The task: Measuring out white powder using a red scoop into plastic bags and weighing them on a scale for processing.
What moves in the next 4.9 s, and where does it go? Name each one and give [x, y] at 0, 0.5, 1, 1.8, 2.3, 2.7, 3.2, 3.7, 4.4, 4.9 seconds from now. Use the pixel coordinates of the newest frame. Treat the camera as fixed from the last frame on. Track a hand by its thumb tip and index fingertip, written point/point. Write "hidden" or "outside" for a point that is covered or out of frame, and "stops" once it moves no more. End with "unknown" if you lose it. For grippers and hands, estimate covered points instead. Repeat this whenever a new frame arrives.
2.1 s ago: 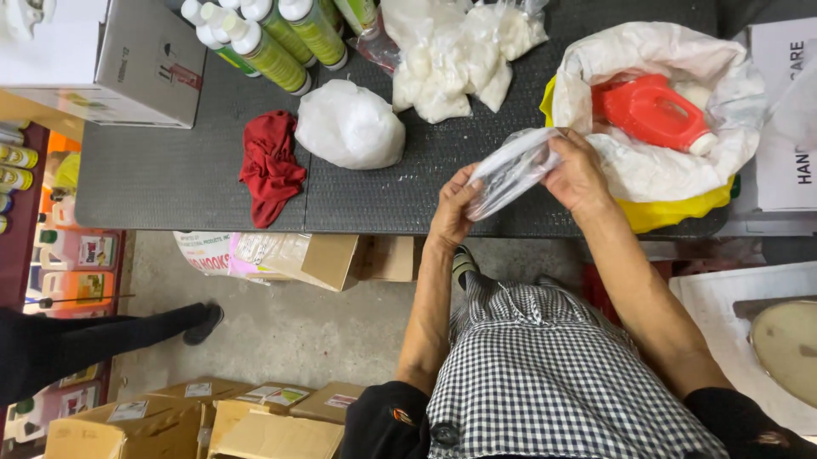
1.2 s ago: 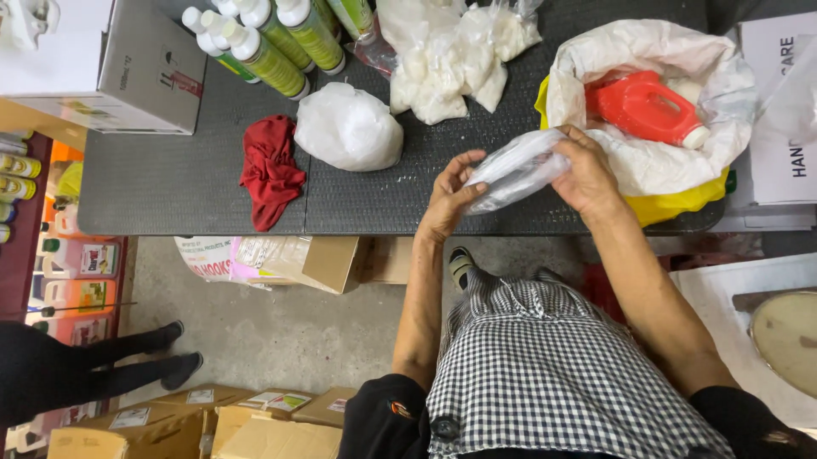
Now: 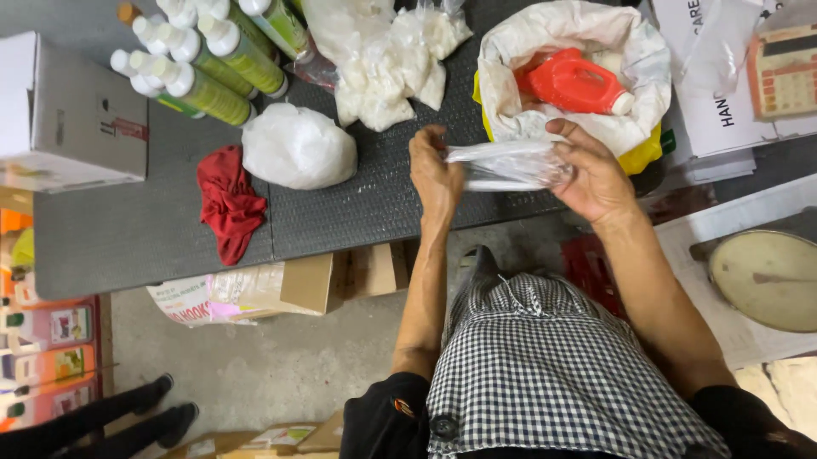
clear plastic bag: [508, 166] [557, 131] [612, 149] outside outside outside outside outside hidden hidden
red plastic scoop: [574, 83] [574, 83] [574, 83] [574, 83] [574, 83] [574, 83] [574, 83] [574, 83] [589, 122] [606, 140]
white and yellow sack of powder: [574, 87] [574, 87] [574, 87] [574, 87] [574, 87] [574, 87] [574, 87] [574, 87] [581, 127] [564, 133]
left hand: [447, 160]/[447, 135] [500, 149]/[508, 117] [579, 128]/[592, 117] outside outside outside outside [669, 152]/[707, 126] [513, 152]/[485, 111] [528, 189]/[501, 181]
right hand: [555, 156]/[547, 134] [612, 109]/[615, 95] [635, 192]/[644, 163] outside outside outside outside [740, 200]/[744, 176] [611, 121]/[613, 111] [622, 121]/[622, 126]

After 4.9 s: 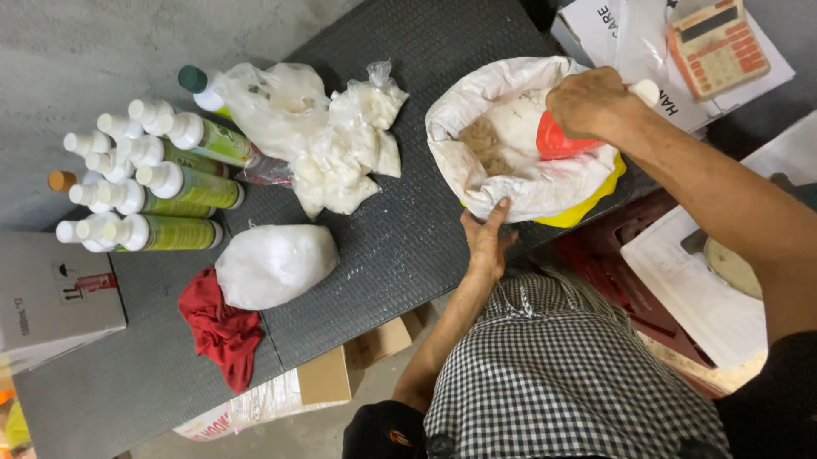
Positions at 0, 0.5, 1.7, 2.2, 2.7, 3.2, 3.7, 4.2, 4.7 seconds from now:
red plastic scoop: [564, 134] [573, 125] [508, 171] [499, 165] [505, 151] [555, 136] [547, 132] [609, 151] outside
white and yellow sack of powder: [523, 140] [527, 134] [513, 161] [514, 154] [518, 148] [529, 140] [555, 136] [552, 143] [567, 176]
left hand: [506, 201]/[477, 197] [524, 150]/[518, 144] [444, 186]/[453, 179] [471, 188]/[479, 186] [450, 178]/[468, 169] [426, 137]/[420, 123] [477, 135]/[462, 105] [479, 136]/[481, 119] [694, 184]/[699, 169]
right hand: [573, 112]/[574, 115] [577, 128]/[562, 111] [523, 176]/[514, 161] [507, 170]/[503, 153] [517, 159]/[520, 142] [574, 151]/[590, 132] [564, 148]/[581, 128] [631, 178]/[654, 168] outside

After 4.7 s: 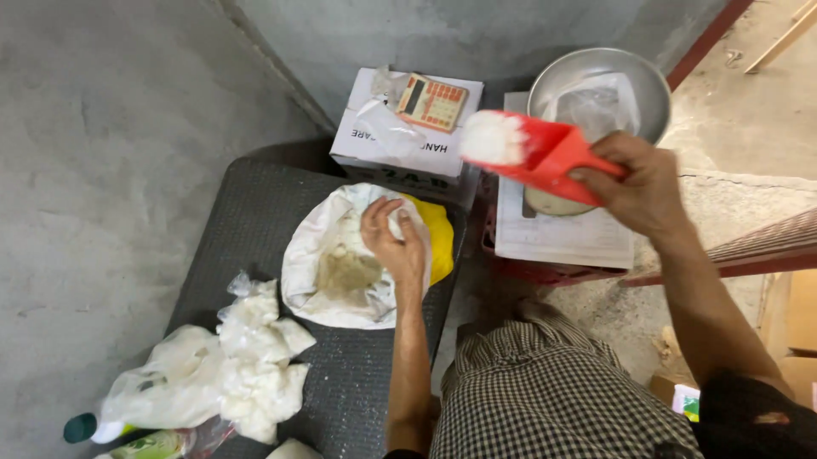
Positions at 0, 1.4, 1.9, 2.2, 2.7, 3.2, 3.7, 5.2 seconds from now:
red plastic scoop: [541, 154] [658, 105] [651, 95] [646, 93] [639, 86] [635, 89] [649, 78] [663, 97]
left hand: [402, 213]/[397, 203] [576, 98]/[574, 88] [583, 98]/[572, 79] [582, 97]/[572, 76] [576, 95]/[568, 75] [574, 96]/[567, 77] [573, 98]/[568, 77] [570, 102]/[562, 79]
right hand: [575, 173]/[590, 162] [676, 100]/[676, 82] [678, 66]/[669, 76] [678, 61]/[688, 84] [670, 60]/[654, 63] [664, 61]/[653, 73] [662, 81]/[666, 59] [692, 99]/[707, 75]

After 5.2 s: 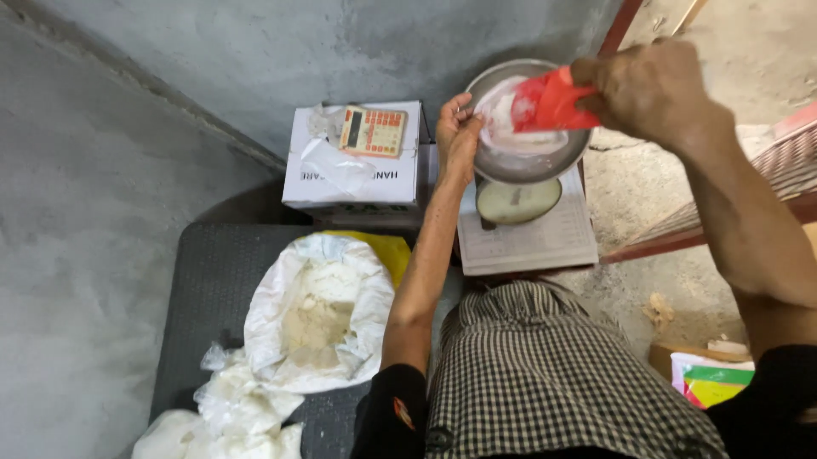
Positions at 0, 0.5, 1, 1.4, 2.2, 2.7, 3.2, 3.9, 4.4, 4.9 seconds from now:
clear plastic bag: [516, 124] [507, 139] [507, 139] [507, 139] [507, 139] [507, 139] [507, 139] [507, 139] [522, 98] [530, 101]
red plastic scoop: [551, 103] [583, 95] [381, 189] [285, 303] [277, 338] [276, 339] [294, 298] [483, 150] [593, 99] [573, 81]
white and yellow sack of powder: [322, 311] [322, 311] [322, 311] [322, 311] [313, 300] [318, 303] [330, 297] stops
left hand: [481, 113]/[469, 92] [448, 156]/[435, 139] [316, 259]/[295, 246] [213, 384]/[197, 380] [297, 357]/[303, 351] [301, 361]/[303, 353] [240, 380]/[226, 378] [337, 245]/[329, 228] [500, 117]/[477, 94] [518, 85]/[514, 85]
right hand: [577, 101]/[586, 76] [617, 94]/[637, 80] [398, 194]/[407, 172] [291, 292]/[284, 288] [281, 331]/[273, 324] [284, 329]/[275, 321] [312, 288]/[306, 272] [524, 156]/[530, 142] [627, 103]/[637, 86] [590, 82]/[605, 61]

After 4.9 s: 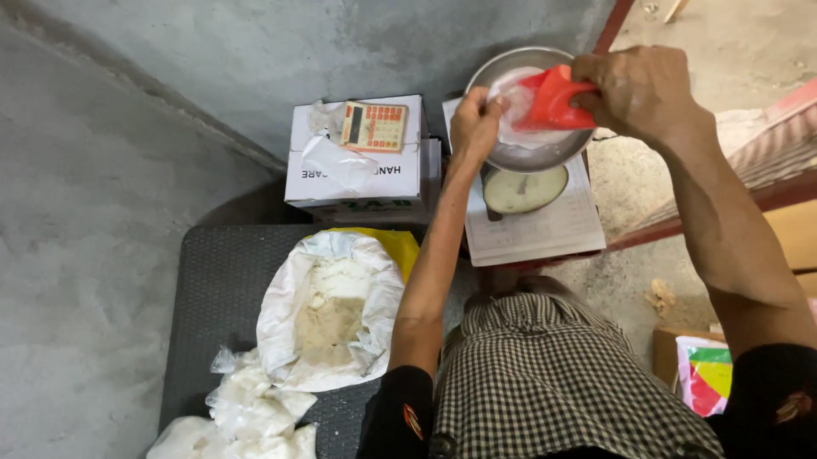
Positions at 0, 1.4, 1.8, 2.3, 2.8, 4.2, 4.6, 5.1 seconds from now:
clear plastic bag: [518, 112] [511, 114] [536, 132] [533, 136] [507, 118] [514, 119] [511, 128] [495, 123]
left hand: [503, 101]/[500, 100] [496, 102]/[495, 100] [532, 117]/[543, 98] [520, 125]/[528, 117] [484, 112]/[483, 102] [509, 127]/[521, 111] [491, 138]/[502, 127] [478, 146]/[469, 110]
right hand: [571, 102]/[584, 81] [578, 111]/[592, 93] [579, 100]/[569, 82] [575, 92]/[570, 81] [588, 101]/[590, 81] [582, 113]/[586, 90] [590, 99]/[600, 76] [603, 112]/[612, 87]

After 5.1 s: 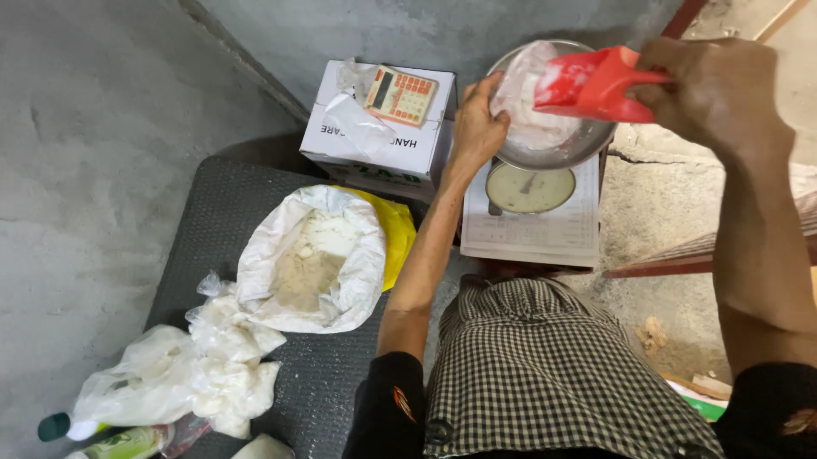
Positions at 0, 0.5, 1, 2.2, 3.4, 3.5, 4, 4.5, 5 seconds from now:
clear plastic bag: [530, 102] [559, 100] [559, 100] [559, 100] [597, 64] [595, 66] [605, 46] [653, 83] [608, 86]
red plastic scoop: [597, 85] [483, 134] [320, 234] [359, 237] stops
left hand: [500, 110]/[499, 69] [363, 164]/[351, 158] [265, 260]/[259, 247] [460, 147]/[454, 120] [573, 4]/outside outside outside [652, 15]/outside [593, 127]/[586, 73]
right hand: [631, 91]/[648, 64] [502, 135]/[518, 119] [316, 241]/[298, 222] [610, 72]/[645, 33] outside outside [629, 112]/[668, 16] [579, 95]/[595, 50] [582, 57]/[583, 48]

